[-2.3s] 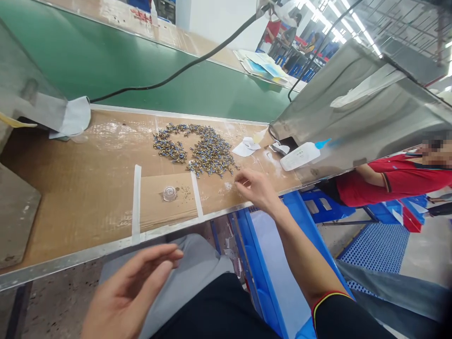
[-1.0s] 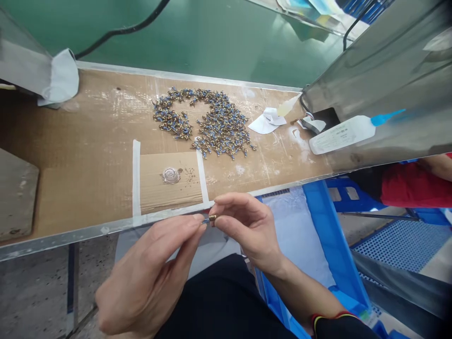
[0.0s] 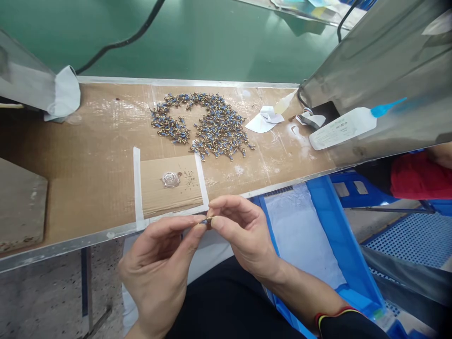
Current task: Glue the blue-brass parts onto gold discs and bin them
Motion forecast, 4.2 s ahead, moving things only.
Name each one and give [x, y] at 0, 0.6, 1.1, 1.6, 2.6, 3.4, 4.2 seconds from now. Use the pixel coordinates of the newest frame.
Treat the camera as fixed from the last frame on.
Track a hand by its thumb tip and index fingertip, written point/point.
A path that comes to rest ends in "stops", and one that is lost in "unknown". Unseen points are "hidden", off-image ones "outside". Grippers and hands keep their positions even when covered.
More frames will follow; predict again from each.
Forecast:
blue-brass part: [207, 221] [206, 220] [208, 215] [210, 210] [236, 173] [230, 160] [222, 168]
blue-brass part: hidden hidden hidden hidden [245, 144] [245, 155] [242, 158]
left hand: [200, 225]/[191, 221] [199, 221]/[189, 219] [203, 222]/[198, 217] [204, 217]/[201, 210] [231, 177]/[234, 174] [234, 159]/[228, 160] [217, 180]/[220, 169]
right hand: [209, 224]/[212, 206] [208, 224]/[212, 207] [211, 216]/[213, 203] [211, 216]/[215, 200] [245, 146]/[242, 142] [248, 159]/[242, 152] [243, 157]/[242, 155]

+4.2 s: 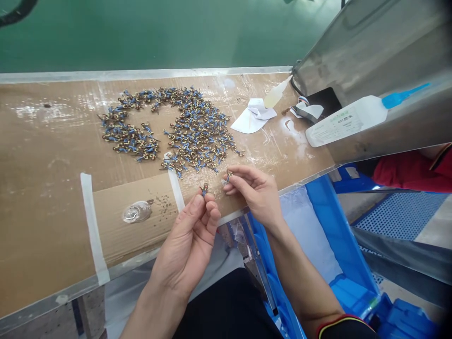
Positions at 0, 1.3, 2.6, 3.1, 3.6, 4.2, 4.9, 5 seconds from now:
blue-brass part: [204, 189] [205, 191] [218, 201] [216, 200] [219, 201] [215, 201] stops
blue-brass part: [228, 175] [223, 189] [223, 200] [224, 199] [224, 199] [223, 200] stops
left hand: [201, 204]/[201, 192] [206, 189]/[206, 196] [221, 202]/[218, 194] [220, 204]/[220, 204] [228, 208]/[224, 206] [220, 207]/[222, 216] [222, 209]/[222, 214] [221, 210]/[220, 211]
right hand: [228, 177]/[228, 169] [226, 188]/[223, 181] [225, 197]/[224, 191] [226, 197]/[226, 191] [225, 198]/[226, 191] [224, 199]/[225, 192] stops

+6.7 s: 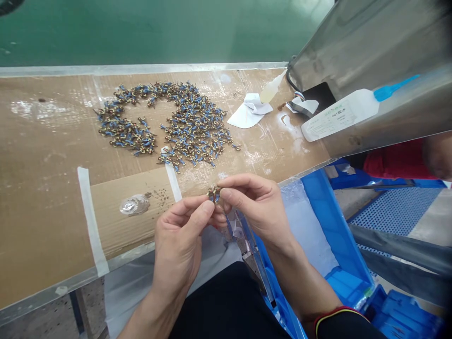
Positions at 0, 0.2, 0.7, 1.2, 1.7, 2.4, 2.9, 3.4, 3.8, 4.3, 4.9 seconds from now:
blue-brass part: [211, 195] [206, 193] [210, 187] [210, 188] [209, 185] [214, 192] [217, 193] stops
blue-brass part: [217, 194] [229, 180] [235, 168] stops
blue-brass part: [237, 147] [237, 147] [237, 147] [235, 144] [235, 174] [226, 192] stops
left hand: [215, 201]/[213, 200] [210, 198]/[209, 199] [215, 190]/[211, 191] [214, 190]/[211, 192] [213, 189]/[211, 191] [219, 195]/[221, 202] [222, 195]/[223, 202] stops
right hand: [218, 193]/[219, 188] [229, 178]/[230, 173] [246, 154]/[240, 152] [242, 143]/[235, 147] [238, 173]/[229, 171] [227, 190]/[226, 185] [227, 190]/[226, 185] [225, 189]/[226, 185] [224, 188]/[224, 185] [225, 185]/[223, 181] [226, 186]/[223, 182]

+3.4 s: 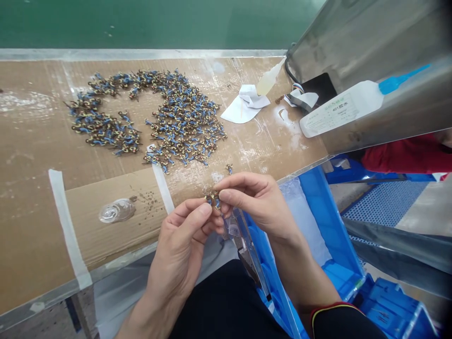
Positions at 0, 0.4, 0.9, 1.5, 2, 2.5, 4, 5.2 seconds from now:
blue-brass part: [209, 199] [209, 197] [209, 193] [209, 195] [208, 197] [208, 195] hidden [165, 206]
blue-brass part: [216, 199] [215, 198] [216, 195] [216, 197] [219, 194] [233, 148] hidden [198, 185]
left hand: [214, 203]/[213, 207] [215, 201]/[214, 206] [217, 200]/[215, 206] [217, 201]/[217, 208] [215, 203]/[215, 206] [214, 204]/[205, 199] unknown
right hand: [216, 195]/[217, 189] [215, 193]/[216, 189] [217, 189]/[215, 184] [218, 190]/[215, 185] [222, 187]/[220, 182] [240, 151]/[231, 143] unknown

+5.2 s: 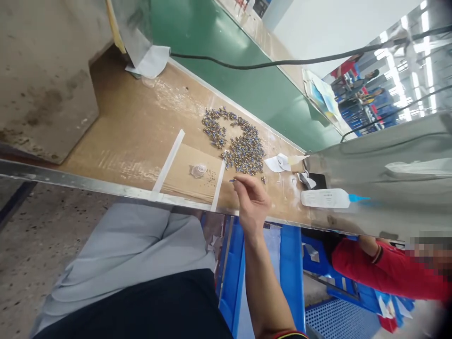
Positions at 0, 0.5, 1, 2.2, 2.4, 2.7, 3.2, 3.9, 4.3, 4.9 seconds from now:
blue-brass part: [233, 180] [207, 168] [203, 168] [198, 170] [204, 168] [202, 170] [203, 170] [218, 181] [200, 198] [195, 201]
gold disc: hidden hidden [161, 210] [159, 210] [162, 213] [167, 220] [175, 231] [177, 203] [186, 203] [190, 204]
right hand: [237, 182]/[236, 178] [216, 169]/[210, 166] [213, 168]/[204, 167] [211, 170]/[196, 169] [214, 169]/[202, 167] [213, 169]/[202, 168] [214, 170]/[203, 167] [224, 182]/[221, 176] [209, 200]/[206, 196] [205, 202]/[200, 199]

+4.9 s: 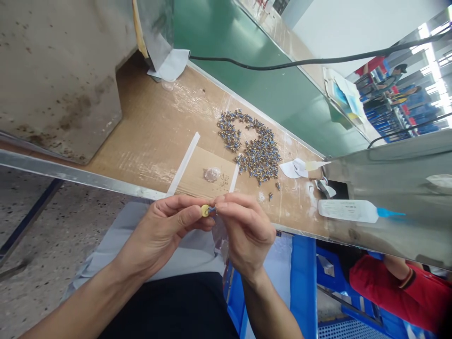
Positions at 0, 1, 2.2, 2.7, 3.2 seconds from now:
blue-brass part: [211, 209] [210, 215] [217, 214] [215, 219] [216, 220]
gold disc: [205, 211] [207, 214] [215, 211] stops
left hand: [205, 208]/[207, 204] [211, 210]/[211, 210] [222, 217]/[220, 208] [215, 221]/[220, 216] [216, 214]/[219, 210]

